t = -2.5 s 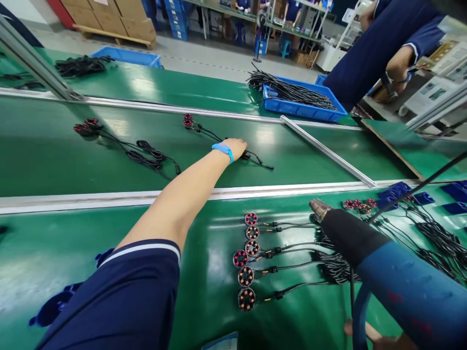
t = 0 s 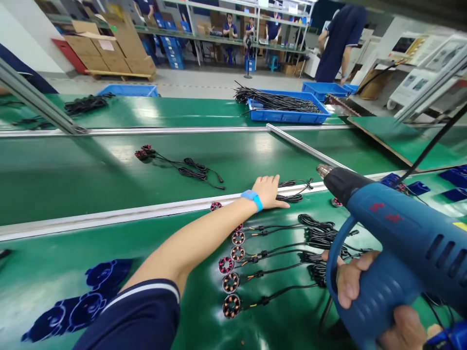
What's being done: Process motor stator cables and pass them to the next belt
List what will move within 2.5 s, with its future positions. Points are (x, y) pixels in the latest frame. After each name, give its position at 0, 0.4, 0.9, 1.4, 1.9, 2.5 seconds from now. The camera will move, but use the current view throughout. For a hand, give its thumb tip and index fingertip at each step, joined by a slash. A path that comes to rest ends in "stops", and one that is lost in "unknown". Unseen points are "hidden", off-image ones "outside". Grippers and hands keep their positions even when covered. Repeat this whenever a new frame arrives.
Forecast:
blue heat gun: (394, 224) (388, 222) (377, 221) (382, 224) (384, 221) (374, 229)
pair of red stators with black cables: (276, 195) (276, 202) (269, 207) stops
pair of red stators with black cables: (182, 166) (182, 166) (196, 165) (231, 168) (269, 188) (276, 190)
left hand: (285, 199)/(279, 181) (284, 198)/(283, 191) (215, 172)/(220, 165) (252, 174)/(257, 164) (292, 189)/(295, 175) (242, 183)/(245, 176)
right hand: (413, 311)/(364, 267) (414, 302)/(363, 267) (402, 312)/(354, 270) (400, 311)/(355, 266) (402, 306)/(359, 266) (388, 310)/(348, 272)

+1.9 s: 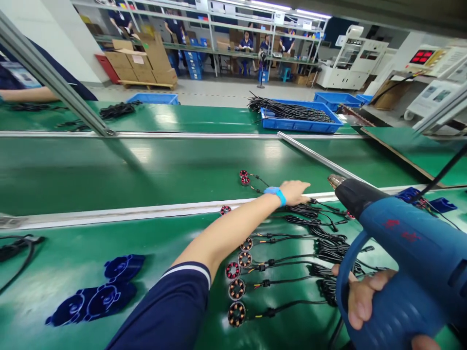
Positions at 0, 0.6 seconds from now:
blue heat gun: (405, 238) (394, 246)
left hand: (303, 197)/(306, 184) (252, 189)/(255, 182)
right hand: (429, 335)/(377, 285) (413, 337)/(365, 290)

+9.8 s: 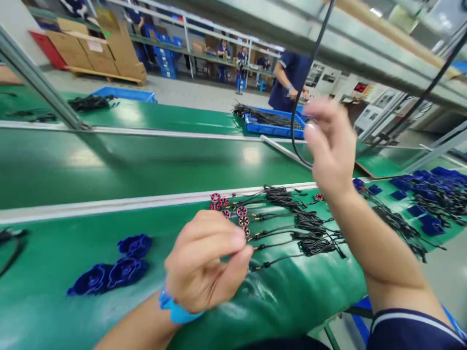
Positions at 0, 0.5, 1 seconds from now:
right hand: (311, 118)/(310, 99) (257, 281)/(248, 262) (262, 280)/(260, 277)

